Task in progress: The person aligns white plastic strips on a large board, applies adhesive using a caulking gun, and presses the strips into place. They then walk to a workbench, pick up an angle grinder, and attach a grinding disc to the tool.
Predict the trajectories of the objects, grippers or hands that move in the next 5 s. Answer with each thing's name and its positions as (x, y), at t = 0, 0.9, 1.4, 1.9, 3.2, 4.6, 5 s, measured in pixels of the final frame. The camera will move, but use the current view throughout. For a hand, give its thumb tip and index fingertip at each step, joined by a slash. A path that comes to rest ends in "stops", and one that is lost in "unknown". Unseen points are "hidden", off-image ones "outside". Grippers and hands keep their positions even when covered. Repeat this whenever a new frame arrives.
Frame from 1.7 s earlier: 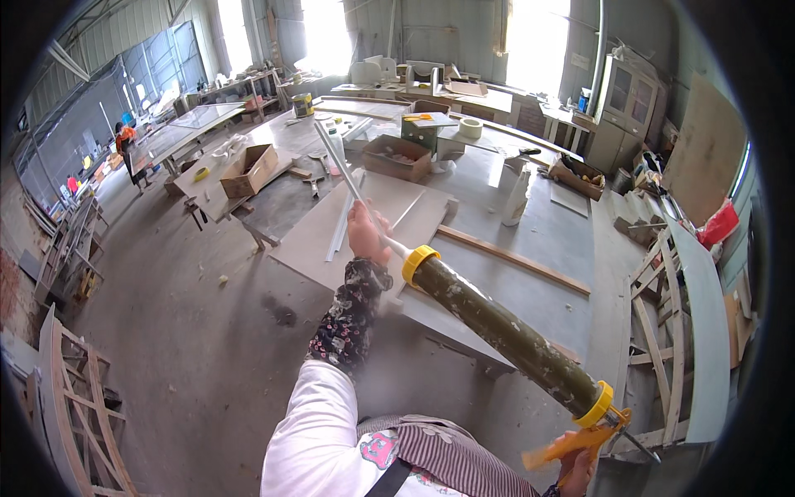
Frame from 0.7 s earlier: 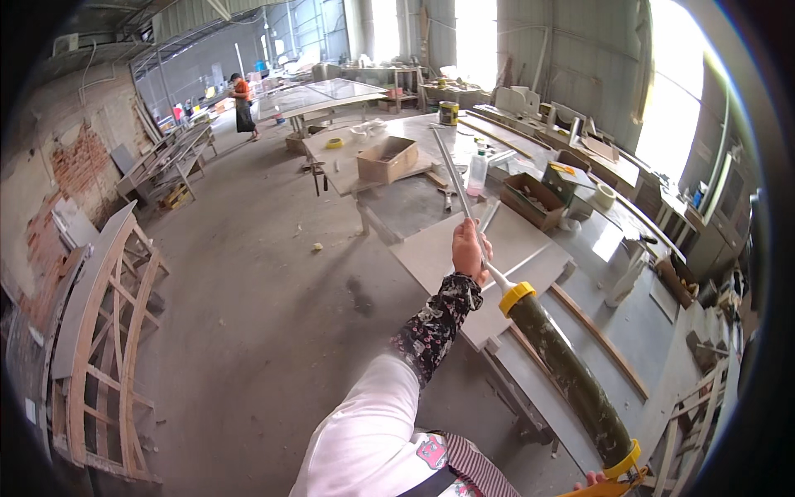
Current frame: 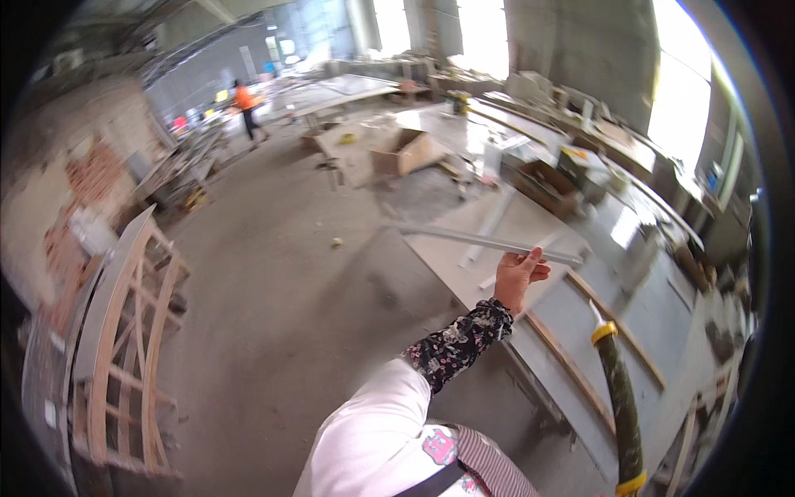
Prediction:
olive-green caulking gun with yellow handle: (624, 404) (608, 467) (604, 452) (611, 422) (613, 418) (623, 416) (616, 426)
white plastic strip: (491, 242) (543, 333) (575, 333) (578, 334) (583, 371) stops
left hand: (536, 248)/(534, 252) (610, 309)/(615, 319) (509, 352)/(505, 343) (521, 358)/(517, 360) (536, 416)/(537, 412) (535, 419)/(538, 416) (536, 413)/(538, 411)
right hand: outside/(613, 492) outside outside outside/(575, 478) (551, 496)/(579, 476) (580, 491)/(583, 481) outside

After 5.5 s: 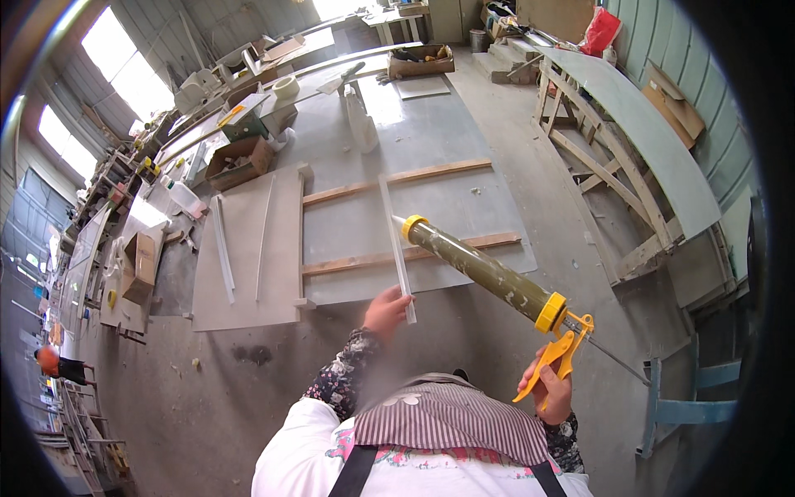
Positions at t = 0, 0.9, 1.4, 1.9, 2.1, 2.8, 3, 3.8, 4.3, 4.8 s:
olive-green caulking gun with yellow handle: (491, 273) (479, 290) (476, 279) (468, 262) (464, 261) (439, 207) stops
white plastic strip: (396, 246) (307, 186) (275, 182) (245, 178) (238, 178) (197, 245) (207, 284) (230, 354) (254, 360) (263, 337)
left hand: (410, 296)/(413, 289) (336, 229)/(338, 220) (305, 209)/(305, 203) (281, 202)/(281, 195) (276, 204)/(276, 198) (239, 285)/(236, 273) (254, 324)/(248, 311) (270, 356)/(266, 349) (270, 356)/(271, 350) (229, 337)/(234, 334)
right hand: (546, 364)/(542, 353) (577, 389)/(569, 371) (592, 370)/(579, 358) (630, 336)/(594, 362) (617, 336)/(591, 357) (510, 291)/(515, 274) (491, 273)/(494, 257) (293, 369)/(287, 349) (318, 354)/(316, 343) (339, 331)/(341, 332)

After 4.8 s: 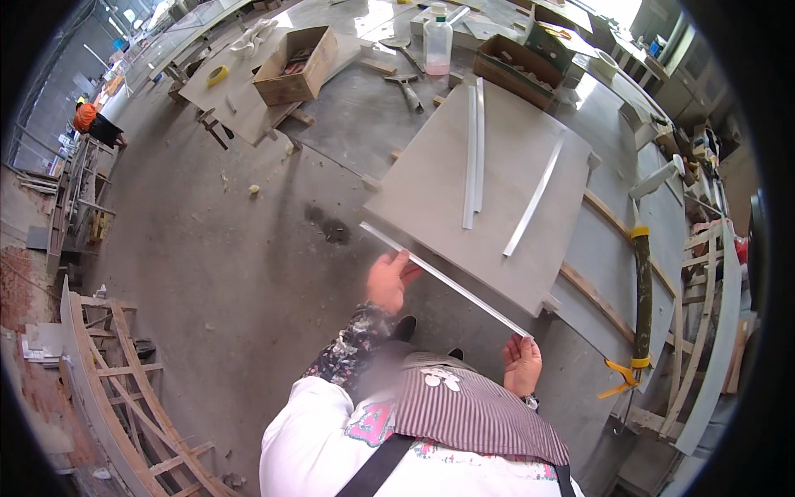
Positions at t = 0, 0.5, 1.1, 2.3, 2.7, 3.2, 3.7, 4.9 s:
left hand: (405, 251)/(407, 247) (409, 238)/(413, 240) (397, 235)/(399, 236) (408, 247)/(375, 221) (405, 250)/(369, 225) (405, 251)/(362, 217) (402, 251)/(359, 215) (488, 308)/(438, 272)
right hand: (529, 338)/(523, 336) (535, 328)/(528, 327) (525, 319)/(517, 319) (545, 225)/(539, 220) (532, 116)/(541, 107) (519, 101)/(534, 100) (517, 99)/(533, 99) (559, 120)/(569, 124)

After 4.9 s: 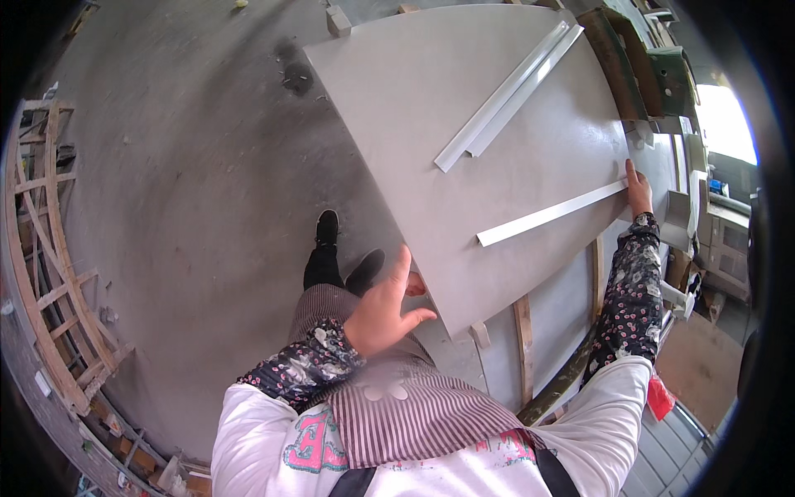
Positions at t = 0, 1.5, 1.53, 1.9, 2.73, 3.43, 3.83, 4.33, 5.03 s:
white plastic strip: hidden hidden hidden hidden hidden (396, 206) (393, 196) (363, 198) (388, 179)
left hand: (434, 320)/(403, 244) (439, 331)/(418, 264) (440, 330)/(418, 263) (438, 323)/(415, 260) (445, 323)/(420, 261) (424, 254)/(395, 201) (426, 255)/(395, 202) (372, 153)/(339, 103) (394, 146)/(373, 102)
right hand: (629, 165)/(630, 173) (635, 153)/(635, 162) (635, 153)/(635, 162) (638, 152)/(635, 163) (635, 154)/(636, 162) (632, 150)/(634, 161) (633, 150)/(635, 160) (630, 141)/(632, 145) (634, 128)/(636, 144)

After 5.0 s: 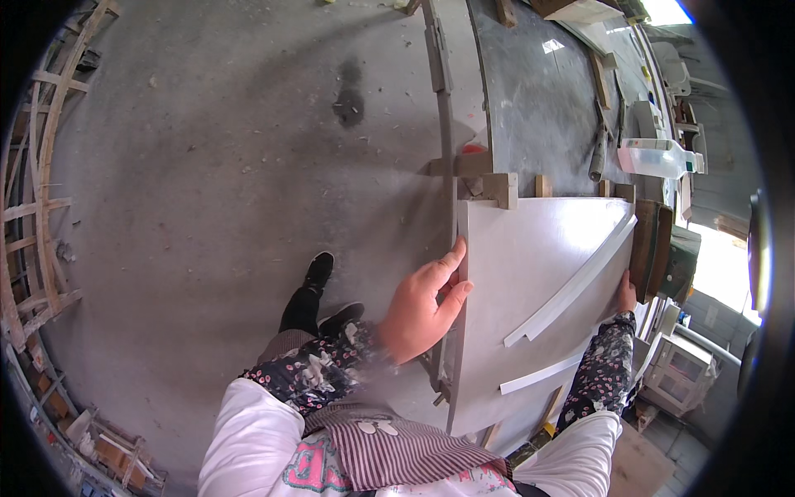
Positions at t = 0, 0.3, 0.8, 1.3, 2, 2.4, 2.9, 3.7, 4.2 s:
left hand: (464, 284)/(465, 242) (446, 230)/(464, 202) (445, 228)/(467, 204) (473, 326)/(478, 286) (428, 341)/(440, 325) (439, 292)/(453, 286) (420, 268)/(433, 263) (438, 305)/(442, 301) (427, 274)/(470, 277)
right hand: (627, 268)/(622, 277) (627, 275)/(620, 284) (628, 274)/(620, 283) (631, 285)/(628, 291) (609, 313)/(609, 310) (550, 384)/(558, 370) (415, 464)/(426, 453) (341, 452)/(348, 438) (370, 432)/(378, 423)

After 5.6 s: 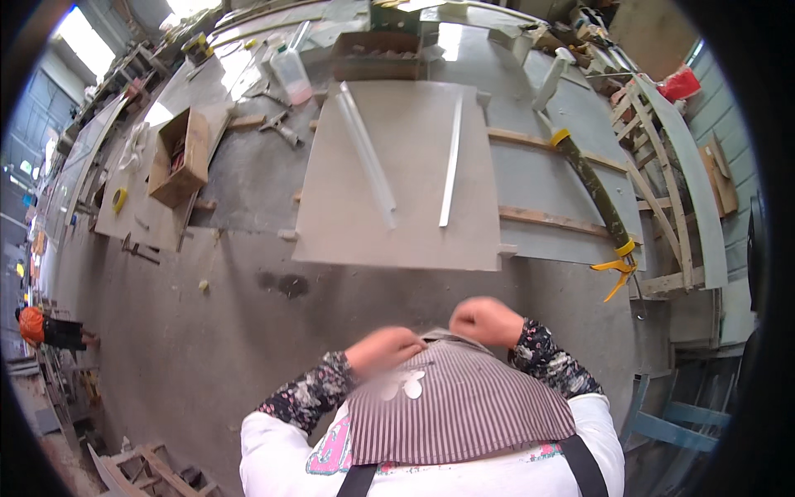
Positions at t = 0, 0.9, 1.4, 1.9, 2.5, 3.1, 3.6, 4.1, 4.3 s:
left hand: (420, 351)/(423, 348) (467, 345)/(469, 339) (435, 369)/(432, 372) (347, 373)/(349, 370) (219, 398)/(226, 390) (200, 400)/(207, 401) (139, 361)/(143, 364) (141, 346)/(144, 350) (136, 329)/(139, 333)
right hand: (461, 330)/(456, 323) (482, 335)/(485, 330) (447, 360)/(448, 355) (336, 367)/(334, 361) (219, 368)/(222, 366) (155, 353)/(160, 354) (127, 311)/(133, 311) (109, 268)/(112, 267) (113, 252)/(116, 252)

